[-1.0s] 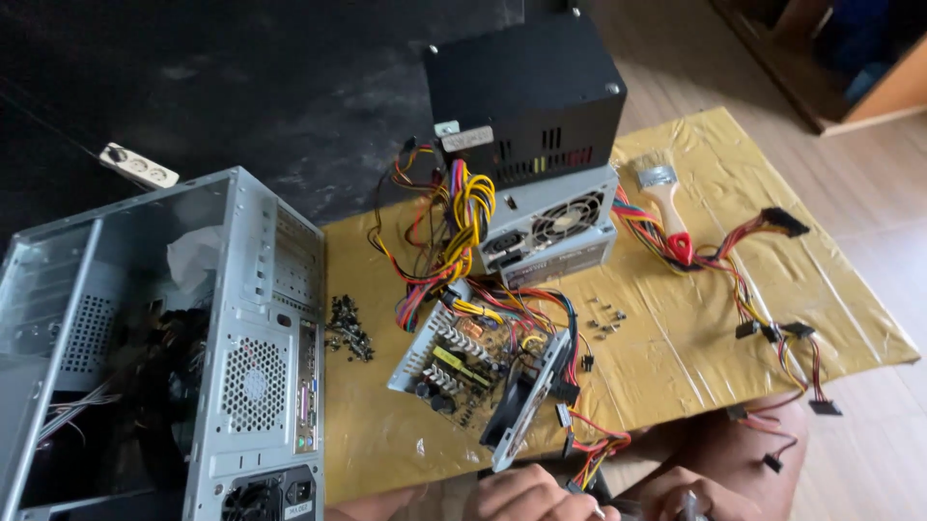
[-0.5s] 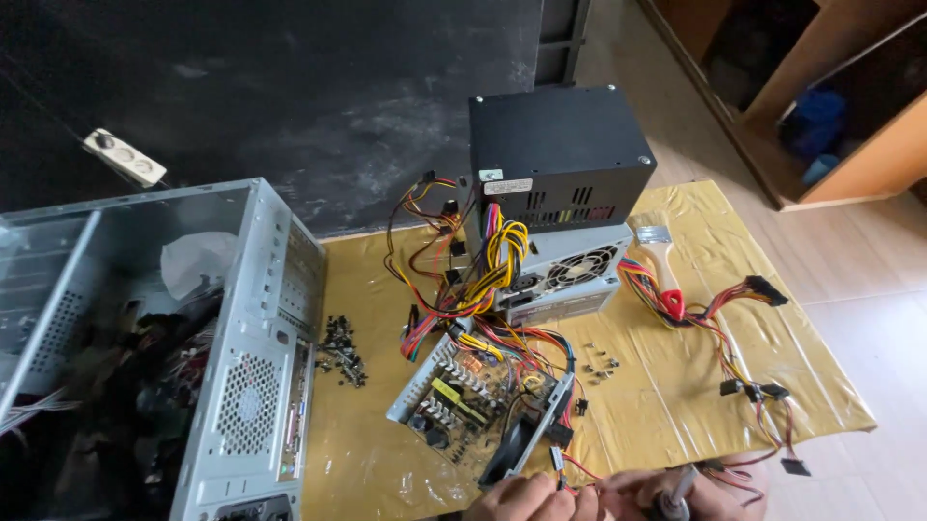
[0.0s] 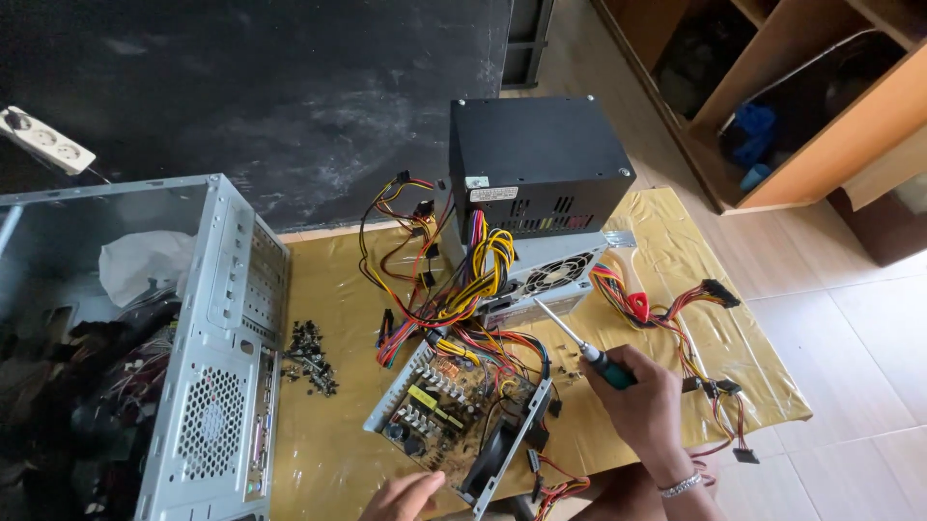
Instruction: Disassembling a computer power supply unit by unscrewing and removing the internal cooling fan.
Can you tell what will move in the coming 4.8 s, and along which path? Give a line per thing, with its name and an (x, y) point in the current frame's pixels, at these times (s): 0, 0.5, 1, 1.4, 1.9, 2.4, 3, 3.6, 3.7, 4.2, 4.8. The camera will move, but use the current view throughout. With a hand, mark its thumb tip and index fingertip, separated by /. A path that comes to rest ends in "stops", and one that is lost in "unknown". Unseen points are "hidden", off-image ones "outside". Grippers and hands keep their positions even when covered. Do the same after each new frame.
green-handled screwdriver: (594, 356) (628, 464) outside outside outside outside outside outside outside outside outside
left hand: outside/(446, 467) (485, 517)/(457, 464) (496, 509)/(468, 480) (496, 513)/(476, 486) (500, 515)/(476, 495) (502, 508)/(479, 484) (503, 500)/(479, 485) (502, 499)/(482, 484) (503, 501)/(484, 485) (498, 503)/(477, 483) (490, 499)/(496, 491)
right hand: (583, 365)/(603, 373) (634, 495)/(627, 467) outside outside outside outside outside outside outside outside outside

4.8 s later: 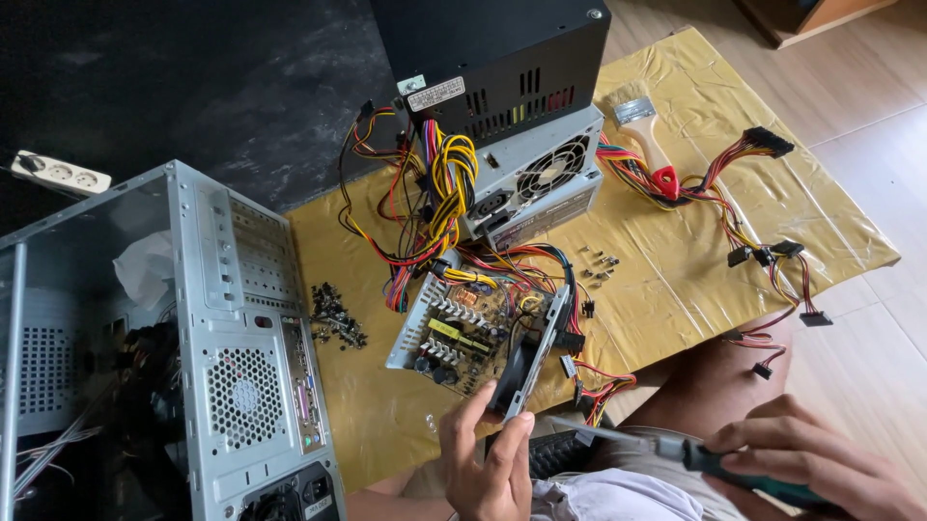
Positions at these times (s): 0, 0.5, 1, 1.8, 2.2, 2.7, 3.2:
green-handled screwdriver: (690, 454) (699, 279) (671, 253) (652, 261) stops
black cooling fan: (516, 373) (545, 358) (546, 391) (521, 378) (474, 381) (595, 327) (580, 370)
left hand: (524, 423)/(528, 415) (591, 346)/(592, 339) (609, 255)/(613, 282) (500, 406)/(500, 400) (421, 388)/(440, 395) (622, 453)/(500, 331) (650, 426)/(547, 313)
right hand: (706, 484)/(714, 458) (720, 296)/(727, 288) (699, 275)/(705, 264) (608, 318)/(604, 307) (588, 363)/(593, 335) (620, 343)/(606, 276) (637, 422)/(594, 327)

